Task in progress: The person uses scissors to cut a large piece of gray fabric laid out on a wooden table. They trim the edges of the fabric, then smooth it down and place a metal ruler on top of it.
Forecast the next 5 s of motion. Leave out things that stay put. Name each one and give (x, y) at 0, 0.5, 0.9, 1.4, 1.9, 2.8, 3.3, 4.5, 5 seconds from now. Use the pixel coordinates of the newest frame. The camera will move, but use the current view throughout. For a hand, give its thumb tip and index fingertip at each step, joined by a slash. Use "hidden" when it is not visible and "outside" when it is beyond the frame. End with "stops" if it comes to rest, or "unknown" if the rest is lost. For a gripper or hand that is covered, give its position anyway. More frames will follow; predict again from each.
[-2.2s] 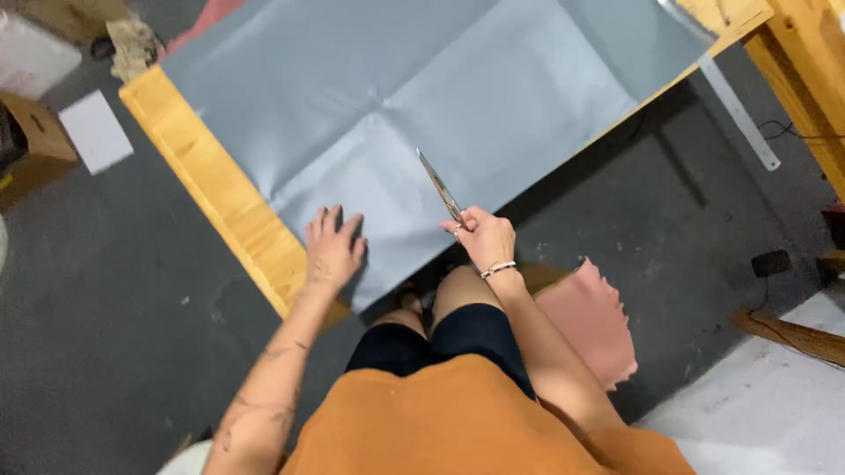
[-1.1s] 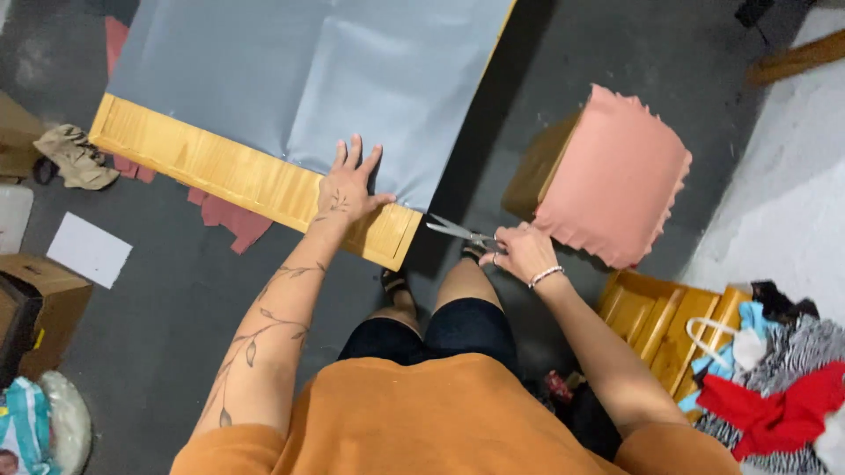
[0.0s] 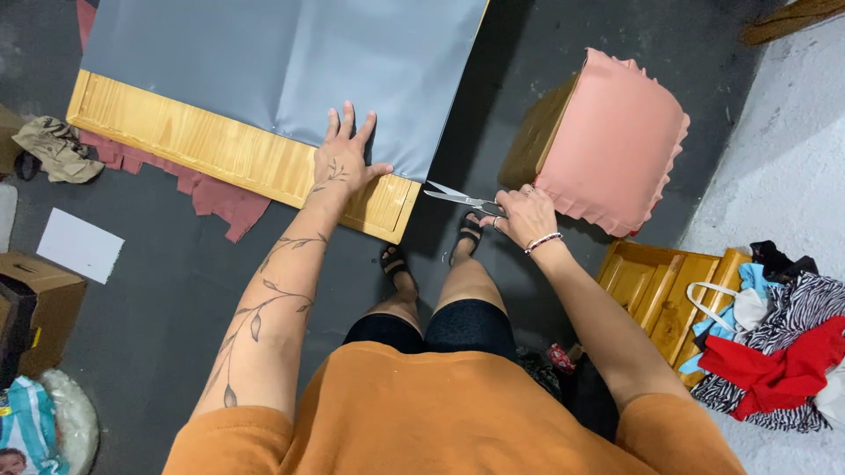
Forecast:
metal scissors: (467, 201) (464, 196) (464, 194) (459, 194) (457, 195) (444, 193) (439, 192) (429, 194) (424, 192)
left hand: (395, 171)/(373, 115) (395, 170)/(375, 115) (384, 162)/(420, 128) (384, 160)/(421, 130) (389, 151)/(428, 156) (394, 148)/(431, 157) (388, 161)/(428, 155) (381, 167)/(419, 159) (366, 161)/(410, 153)
right hand: (487, 218)/(505, 208) (489, 210)/(498, 201) (489, 201)/(500, 198) (486, 204)/(496, 198) (486, 204)/(495, 199) (463, 206)/(480, 196) (462, 205)/(476, 195) (451, 203)/(467, 201) (447, 201)/(462, 197)

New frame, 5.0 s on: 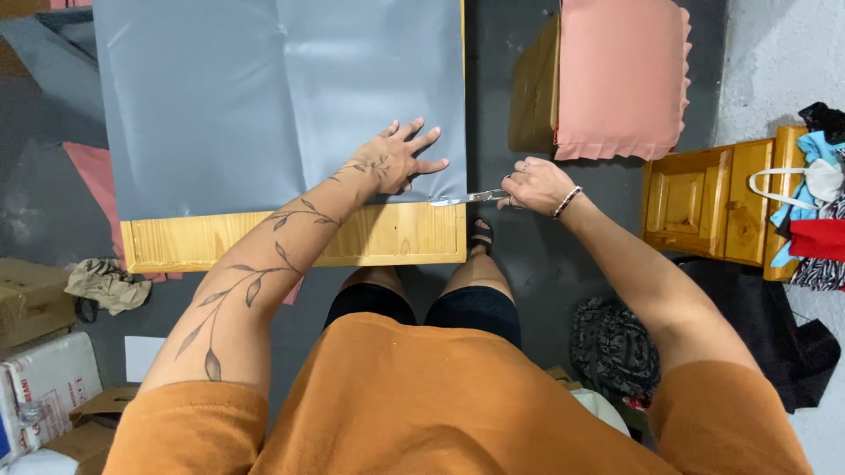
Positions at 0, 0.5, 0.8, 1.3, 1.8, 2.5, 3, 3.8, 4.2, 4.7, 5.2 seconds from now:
metal scissors: (473, 198) (470, 197) (468, 198) (464, 199) (458, 204) (458, 203) (454, 204) (441, 207) (440, 207) (441, 203) (435, 200)
large gray fabric sheet: (285, 99) (285, 99) (285, 99) (285, 99) (285, 99) (285, 99) (285, 99) (285, 99) (285, 99) (286, 118) (293, 124)
left hand: (407, 191)/(445, 166) (407, 189)/(446, 166) (407, 190)/(446, 166) (410, 189)/(436, 164) (382, 206)/(412, 177) (384, 200)/(414, 197) (378, 198)/(412, 195) (375, 196)/(414, 195) (378, 195)/(418, 182) (382, 176)/(400, 141) (385, 174)/(402, 140)
right hand: (498, 198)/(512, 188) (494, 201)/(508, 188) (492, 202)/(506, 190) (487, 201)/(497, 191) (483, 204)/(495, 193) (487, 197)/(493, 193) (483, 204)/(492, 197) (466, 207)/(480, 199) (470, 209)/(480, 198) (476, 216)/(485, 195) (466, 203)/(480, 190)

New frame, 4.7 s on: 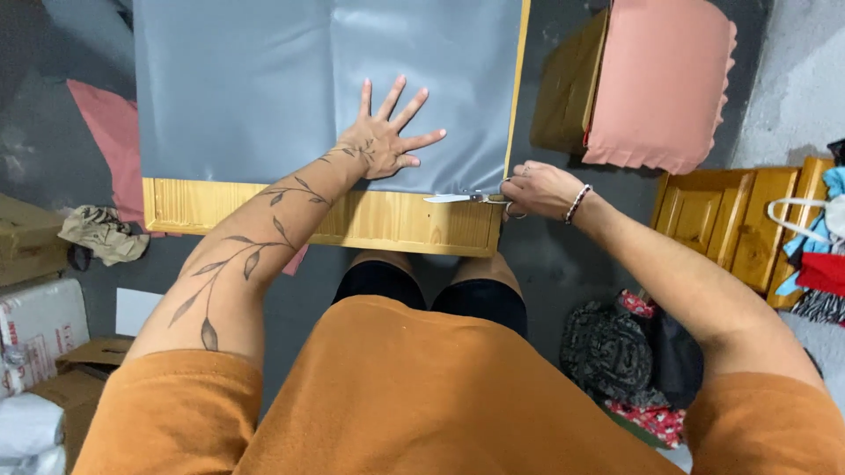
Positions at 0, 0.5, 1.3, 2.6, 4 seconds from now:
metal scissors: (473, 198) (468, 194) (464, 193) (442, 193) (412, 190)
left hand: (422, 164)/(446, 130) (426, 163)/(448, 129) (427, 164)/(447, 128) (377, 159)/(387, 107) (368, 156)/(371, 107)
right hand: (506, 215)/(519, 195) (500, 201)/(517, 190) (497, 202)/(509, 187) (475, 197)/(488, 189) (444, 199)/(454, 186)

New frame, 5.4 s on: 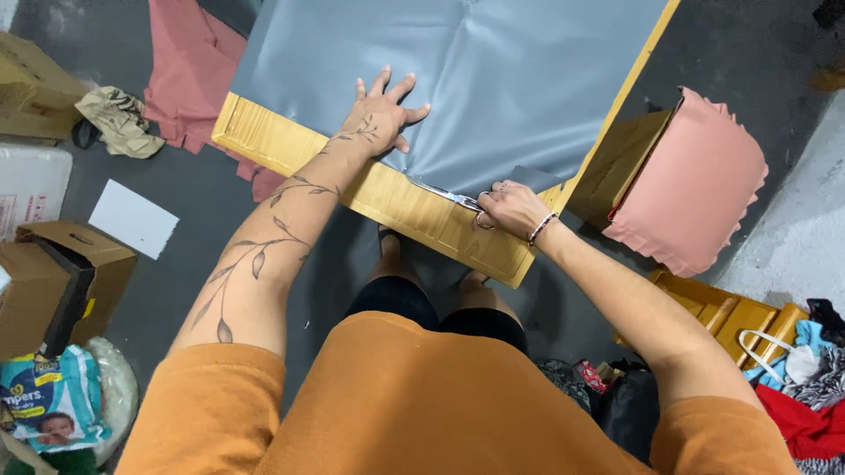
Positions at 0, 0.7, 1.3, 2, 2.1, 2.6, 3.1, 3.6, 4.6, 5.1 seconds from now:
metal scissors: (456, 198) (455, 195) (449, 194) (443, 199) (442, 196) (449, 211) (440, 213) (433, 212) (434, 211) (423, 207)
large gray fabric sheet: (446, 79) (448, 85) (447, 87) (449, 80) (452, 80) (436, 94) stops
left hand: (403, 151)/(428, 109) (403, 151)/(428, 110) (403, 151)/(428, 110) (391, 133)/(414, 105) (380, 135)/(396, 109) (386, 158)/(401, 116) stops
right hand: (475, 217)/(493, 208) (478, 210)/(494, 204) (470, 209)/(486, 205) (466, 220)/(483, 207) (466, 220)/(478, 205) (467, 238)/(480, 231) (456, 246)/(471, 243) (448, 243)/(464, 240) (443, 243)/(462, 240) (436, 237)/(454, 235)

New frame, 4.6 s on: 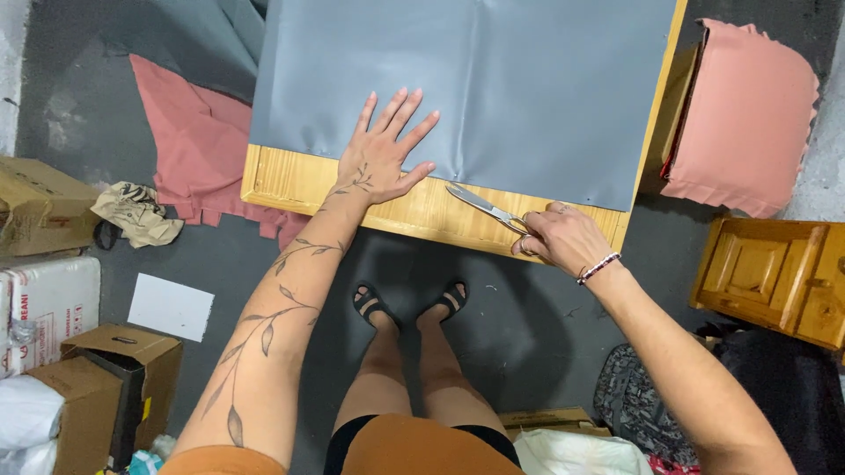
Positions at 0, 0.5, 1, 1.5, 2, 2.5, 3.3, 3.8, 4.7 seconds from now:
metal scissors: (496, 212) (484, 211) (493, 213) (492, 214) (485, 204) (489, 187) (480, 183) (462, 181) (441, 176)
left hand: (435, 165)/(441, 114) (434, 164)/(442, 114) (438, 181)/(440, 115) (440, 177)/(443, 117) (429, 153)/(441, 115) (386, 138)/(425, 121) (378, 142)/(436, 133) (379, 138)/(436, 132) (390, 146)/(435, 121)
right hand: (518, 245)/(539, 236) (507, 240)/(528, 232) (514, 246)/(536, 237) (517, 245)/(535, 237) (511, 230)/(530, 224) (515, 207)/(541, 194) (508, 211)/(532, 190) (485, 211)/(510, 185) (465, 203)/(483, 179)

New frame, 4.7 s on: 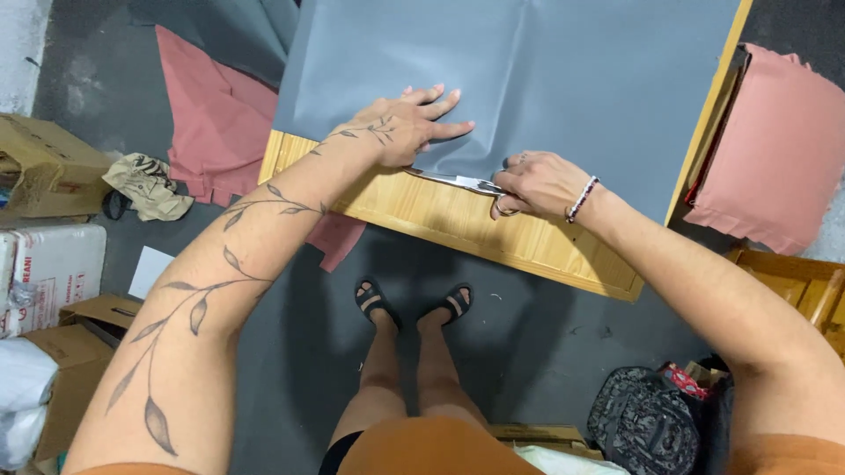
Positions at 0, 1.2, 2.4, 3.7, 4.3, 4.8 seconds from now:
metal scissors: (469, 183) (443, 173) (412, 164) (408, 164) stops
large gray fabric sheet: (507, 90) (499, 69) stops
left hand: (421, 148)/(471, 126) (359, 119)/(379, 78) (346, 119)/(377, 78) (311, 122)/(375, 80) (316, 115)/(377, 78) (318, 115)/(377, 80)
right hand: (491, 214)/(512, 190) (466, 205)/(492, 179) (434, 200)/(459, 170) (427, 196)/(447, 168) (422, 195)/(446, 164) (428, 182)/(449, 164)

